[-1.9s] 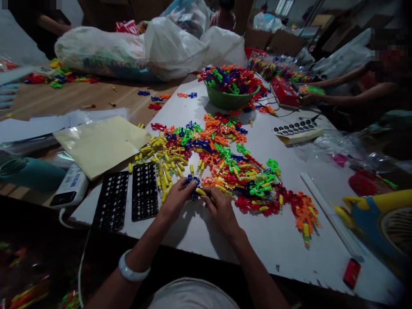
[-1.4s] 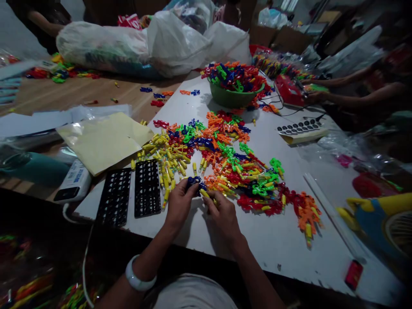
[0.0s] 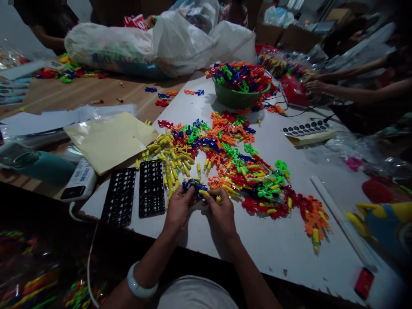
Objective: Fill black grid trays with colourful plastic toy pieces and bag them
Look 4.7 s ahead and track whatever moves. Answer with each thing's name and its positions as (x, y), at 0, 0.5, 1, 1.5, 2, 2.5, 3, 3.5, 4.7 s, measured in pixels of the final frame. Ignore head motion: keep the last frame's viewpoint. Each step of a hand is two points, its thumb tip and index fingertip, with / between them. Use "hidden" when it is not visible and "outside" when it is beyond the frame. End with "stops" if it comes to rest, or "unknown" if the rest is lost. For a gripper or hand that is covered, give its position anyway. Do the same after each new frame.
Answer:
blue plastic toy piece: (194, 186) (241, 175) hidden hidden hidden hidden hidden hidden hidden
yellow plastic toy piece: hidden hidden (170, 142) (191, 182) (200, 201) (201, 199) (237, 184) (237, 202) (237, 202)
small yellow pen tip: (218, 199) (238, 194) (219, 200) (216, 206) (205, 201) (206, 201) hidden hidden hidden
red plastic toy piece: hidden hidden hidden hidden hidden hidden hidden (176, 139) (187, 191)
small yellow pen tip: hidden hidden hidden hidden hidden hidden hidden (190, 184) (200, 195)
left hand: (198, 185)/(196, 184) (191, 149)/(188, 143) (182, 153)/(182, 148) (196, 179)/(193, 179) (201, 198)/(202, 197) (198, 198)/(201, 198) (190, 153)/(189, 147) (182, 145)/(178, 141) (189, 188)/(183, 185)
right hand: (205, 194)/(208, 195) (231, 189)/(232, 179) (214, 204)/(214, 192) (218, 208)/(217, 208) (211, 206)/(207, 203) (207, 203)/(205, 202) (247, 192)/(246, 185) (196, 186)/(190, 185) (205, 197)/(206, 196)

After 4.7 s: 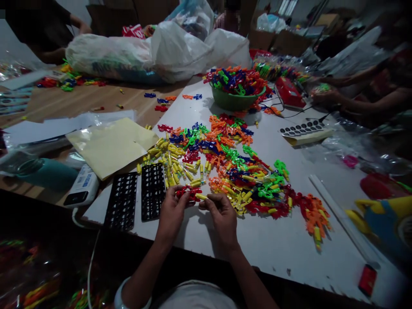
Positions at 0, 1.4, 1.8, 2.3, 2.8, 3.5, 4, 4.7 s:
blue plastic toy piece: hidden hidden (174, 147) (196, 186) (196, 188) (231, 177) stops
small yellow pen tip: hidden (195, 192) (208, 181) (202, 192) (202, 192) hidden hidden hidden
left hand: (191, 190)/(185, 188) (184, 145)/(184, 140) (179, 146)/(180, 147) (196, 181)/(195, 179) (195, 187)/(196, 183) (181, 140)/(178, 137) (183, 139)/(179, 138) (187, 146)/(181, 145)
right hand: (207, 199)/(208, 198) (201, 192)/(196, 190) (207, 186)/(206, 185) (204, 194)/(202, 193) (205, 193)/(202, 199) (245, 183)/(244, 178) (205, 178)/(195, 171) (199, 188)/(196, 185)

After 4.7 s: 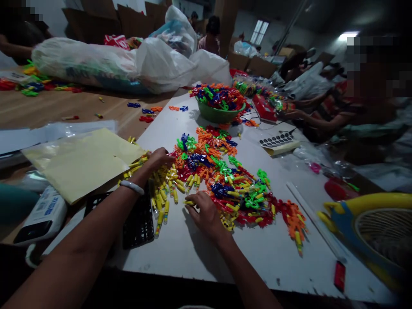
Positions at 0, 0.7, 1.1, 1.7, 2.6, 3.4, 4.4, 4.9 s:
black grid tray: (138, 219) (138, 219) (138, 219) (138, 219) (145, 216) (158, 277) (150, 231) (193, 269)
red plastic toy piece: (170, 157) (189, 195) (192, 198) (192, 220) (193, 213) (195, 208) stops
small yellow pen tip: (190, 203) (203, 201) (202, 205) (204, 222) hidden hidden hidden hidden
left hand: (177, 159)/(172, 158) (195, 202)/(192, 198) (195, 207)/(194, 203) (182, 221)/(180, 209) (140, 206)/(132, 203) (147, 244)/(131, 223) (159, 237)/(151, 217) (187, 254)/(184, 235)
right hand: (192, 204)/(189, 202) (205, 206)/(203, 199) (205, 209)/(202, 202) (203, 220)/(201, 219) (208, 223)/(204, 219) (166, 233)/(164, 206) (172, 237)/(180, 213) (212, 218)/(211, 220)

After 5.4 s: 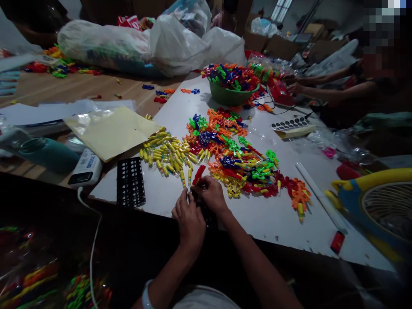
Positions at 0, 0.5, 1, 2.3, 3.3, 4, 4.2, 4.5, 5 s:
black grid tray: (205, 210) (208, 206) (207, 206) (213, 205) (217, 206) (215, 208) (214, 210) (229, 216) (220, 205)
blue plastic toy piece: (229, 162) (229, 162) (218, 172) (202, 175) hidden hidden hidden hidden hidden
blue plastic toy piece: hidden hidden hidden hidden hidden (225, 185) (209, 188) hidden hidden
left hand: (195, 208)/(194, 195) (195, 185)/(196, 181) (195, 185)/(195, 184) (196, 187)/(195, 183) (218, 170)/(217, 161) (219, 170)/(220, 167) (219, 169)/(220, 167) (221, 173)/(221, 168) (217, 169)/(219, 166)
right hand: (192, 186)/(196, 185) (220, 176)/(216, 173) (213, 180)/(219, 168) (236, 181)/(233, 176) (207, 182)/(204, 173) (210, 187)/(211, 185) (196, 192)/(200, 185) (198, 190)/(195, 188) (219, 181)/(220, 179)

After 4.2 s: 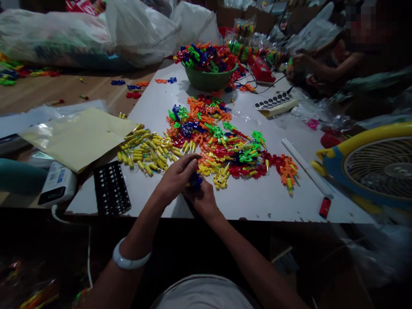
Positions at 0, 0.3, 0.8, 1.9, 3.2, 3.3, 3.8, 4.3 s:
black grid tray: (196, 204) (212, 207) (202, 198) (204, 197) (204, 199) (208, 194) (205, 199) (213, 197)
yellow plastic toy piece: hidden hidden hidden hidden (225, 180) (224, 180) (209, 167) (192, 166)
right hand: (182, 187)/(186, 179) (185, 184)/(182, 184) (205, 172)/(206, 169) (219, 167)/(213, 163) (198, 173)/(192, 168) (218, 173)/(208, 167) (209, 183)/(210, 178) (189, 193)/(186, 191)

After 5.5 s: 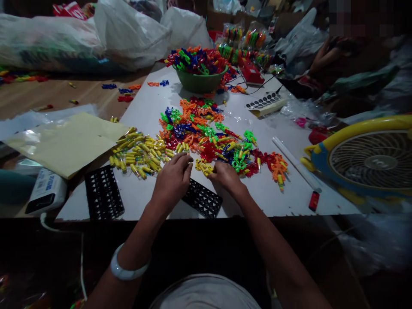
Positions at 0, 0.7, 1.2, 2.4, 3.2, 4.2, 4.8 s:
blue plastic toy piece: hidden hidden hidden (219, 160) (195, 182) hidden hidden
green plastic toy piece: hidden hidden hidden hidden (237, 161) (238, 158) (196, 175)
left hand: (192, 164)/(195, 161) (195, 160)/(195, 160) (198, 163)/(194, 160) (195, 163)/(196, 160) (194, 159)/(195, 160) (200, 164)/(196, 156) (193, 163)/(195, 159)
right hand: (212, 175)/(214, 173) (189, 187)/(191, 183) (185, 185)/(184, 182) (193, 174)/(189, 171) (187, 193)/(191, 184) (246, 153)/(241, 153) (191, 188)/(195, 179)

